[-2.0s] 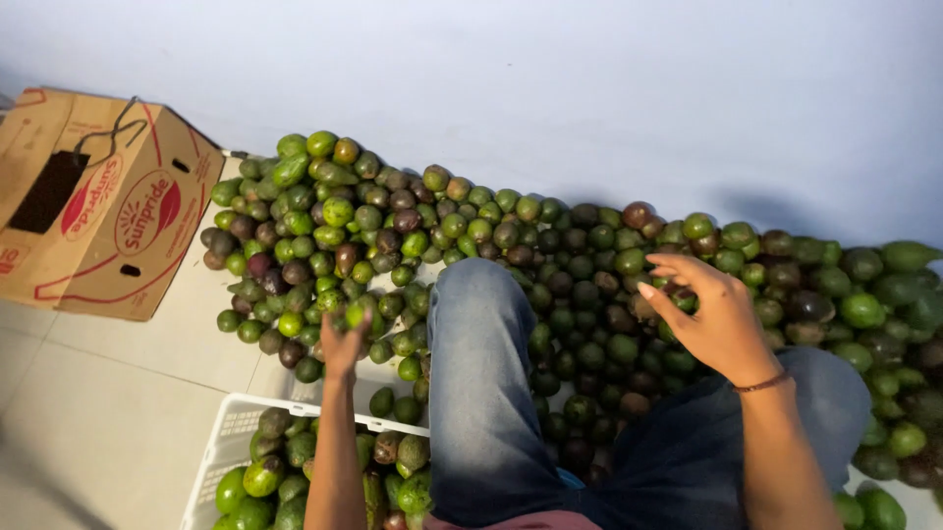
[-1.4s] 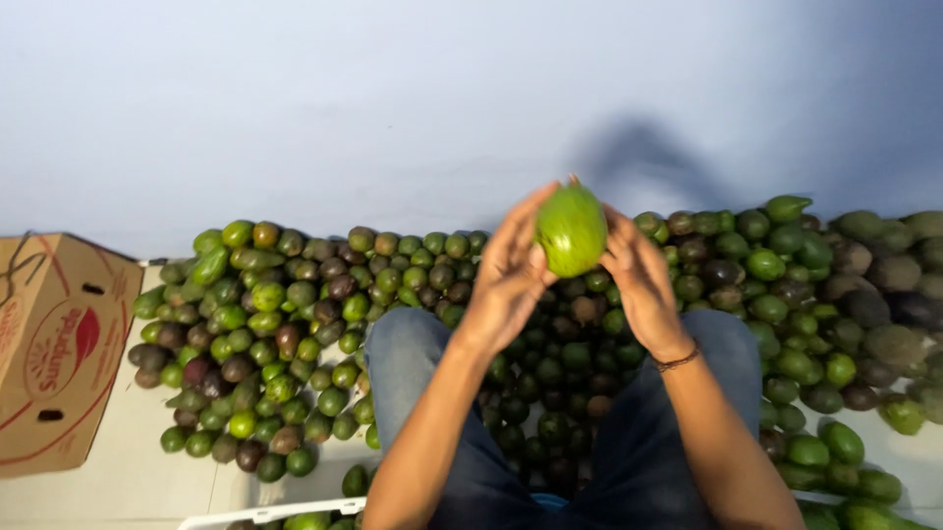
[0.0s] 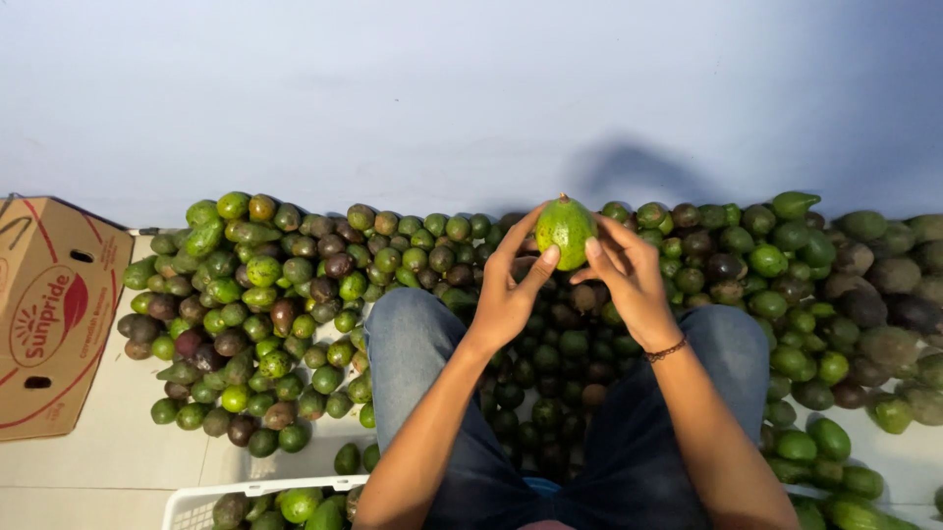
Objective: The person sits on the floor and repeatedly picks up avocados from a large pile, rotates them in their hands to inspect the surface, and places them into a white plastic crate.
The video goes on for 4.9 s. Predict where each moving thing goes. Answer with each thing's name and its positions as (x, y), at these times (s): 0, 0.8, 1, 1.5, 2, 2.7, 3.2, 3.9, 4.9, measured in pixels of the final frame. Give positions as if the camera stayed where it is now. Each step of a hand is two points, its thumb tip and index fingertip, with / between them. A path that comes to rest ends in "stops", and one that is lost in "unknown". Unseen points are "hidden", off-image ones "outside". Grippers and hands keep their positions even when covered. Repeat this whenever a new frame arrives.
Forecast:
bright green speckled avocado with stem: (566, 233) (562, 177) (565, 166) (560, 172) (574, 164) (570, 173) (571, 169) (587, 183) (574, 171)
left hand: (558, 248)/(548, 199) (548, 161)/(551, 153) (567, 180)/(552, 132) (542, 156)/(557, 169) (562, 172)/(556, 125) (540, 167)/(548, 159) (542, 165)/(571, 161) (562, 178)/(565, 179) (533, 164)/(570, 144)
right hand: (591, 241)/(579, 210) (558, 199)/(577, 135) (574, 178)/(578, 131) (555, 199)/(576, 141) (596, 171)/(600, 131) (599, 172)/(589, 157) (612, 162)/(595, 150) (592, 189)/(613, 159) (601, 177)/(598, 150)

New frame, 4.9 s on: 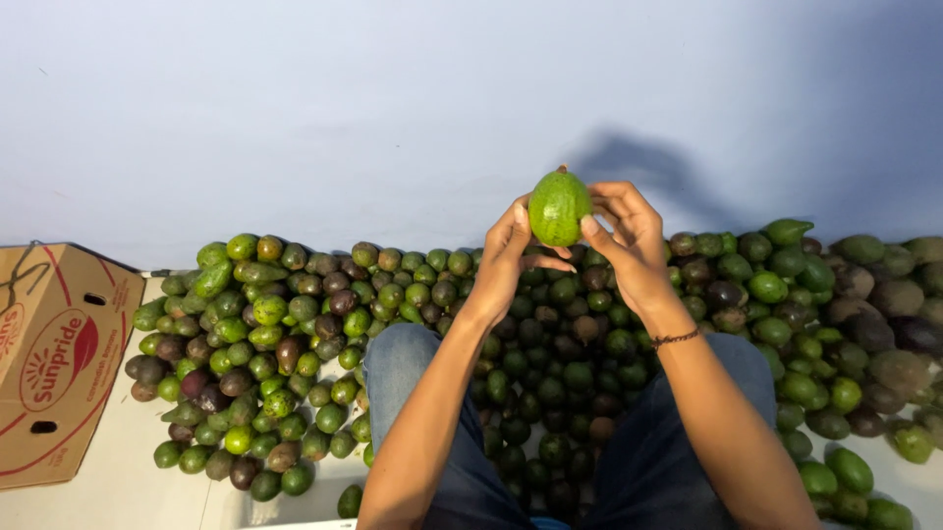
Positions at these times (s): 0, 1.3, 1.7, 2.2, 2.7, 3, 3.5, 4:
bright green speckled avocado with stem: (560, 209) (561, 209) (557, 219) (572, 214) (557, 210) (567, 205) (561, 209) (579, 221)
left hand: (520, 205)/(556, 184) (532, 209)/(575, 226) (528, 197)/(553, 228) (557, 221)/(546, 191) (546, 210)/(549, 202) (568, 238)/(550, 170) (534, 212)/(553, 182) (557, 221)/(566, 206)
right hand: (586, 214)/(582, 188) (575, 221)/(571, 180) (551, 243)/(567, 184) (570, 215)/(575, 166) (564, 224)/(575, 171) (584, 211)/(584, 171) (595, 222)/(587, 172) (558, 254)/(598, 192)

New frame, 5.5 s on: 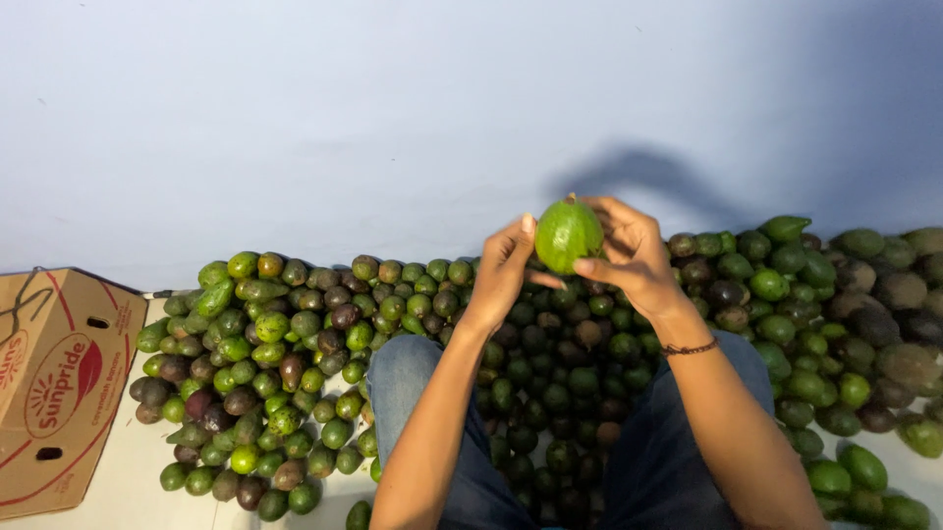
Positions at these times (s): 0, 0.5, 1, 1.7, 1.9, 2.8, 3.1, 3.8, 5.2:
bright green speckled avocado with stem: (569, 237) (557, 228) (560, 215) (568, 227) (568, 219) (578, 233) (564, 227) (573, 236) (557, 224)
left hand: (530, 217)/(567, 227) (520, 214)/(569, 227) (539, 221)/(554, 199) (552, 230)/(560, 207) (557, 238)/(551, 191) (539, 227)/(577, 227) (537, 221)/(571, 219) (552, 228)/(573, 246) (519, 219)/(568, 217)
right hand: (569, 260)/(568, 205) (555, 257)/(565, 199) (581, 222)/(579, 192) (583, 232)/(594, 204) (605, 200)/(583, 203) (597, 233)/(575, 201) (590, 231)/(584, 202) (576, 263)/(587, 206) (581, 236)/(573, 203)

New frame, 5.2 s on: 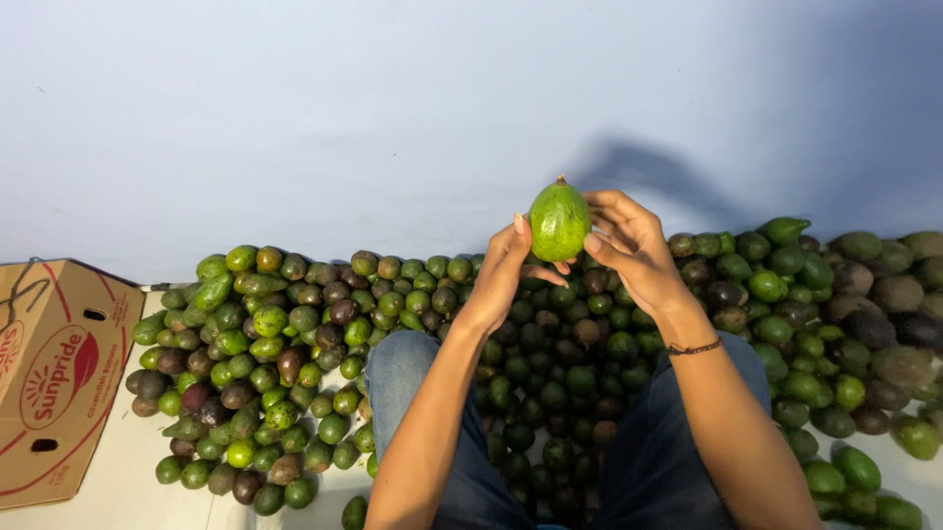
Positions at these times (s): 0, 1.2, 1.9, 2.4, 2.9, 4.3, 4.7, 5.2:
left hand: (521, 216)/(570, 215) (538, 223)/(551, 218) (536, 217)/(574, 215) (530, 215)/(577, 222) (531, 215)/(567, 212) (503, 211)/(541, 208) (520, 208)/(552, 219) (567, 256)/(552, 184)
right hand: (583, 234)/(575, 202) (571, 244)/(573, 194) (558, 249)/(571, 200) (566, 245)/(560, 204) (578, 228)/(569, 195) (562, 233)/(550, 201) (559, 263)/(560, 201) (584, 229)/(573, 193)

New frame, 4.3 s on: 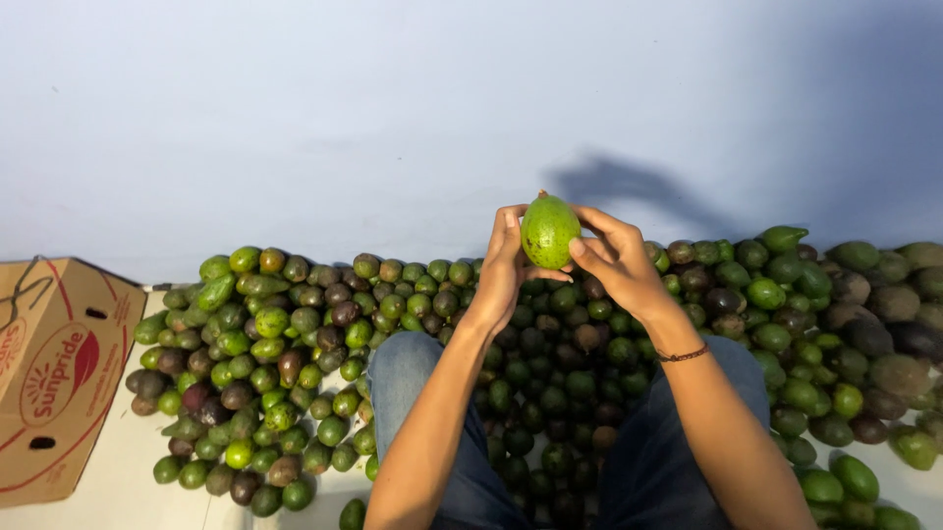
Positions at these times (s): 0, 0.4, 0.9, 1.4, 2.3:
left hand: (507, 214)/(544, 213) (524, 212)/(555, 223) (570, 259)/(555, 189) (542, 252)/(544, 187) (555, 233)/(552, 193)
right hand: (565, 237)/(553, 206) (561, 266)/(563, 206) (587, 233)/(576, 198) (570, 264)/(577, 200) (580, 242)/(580, 200)

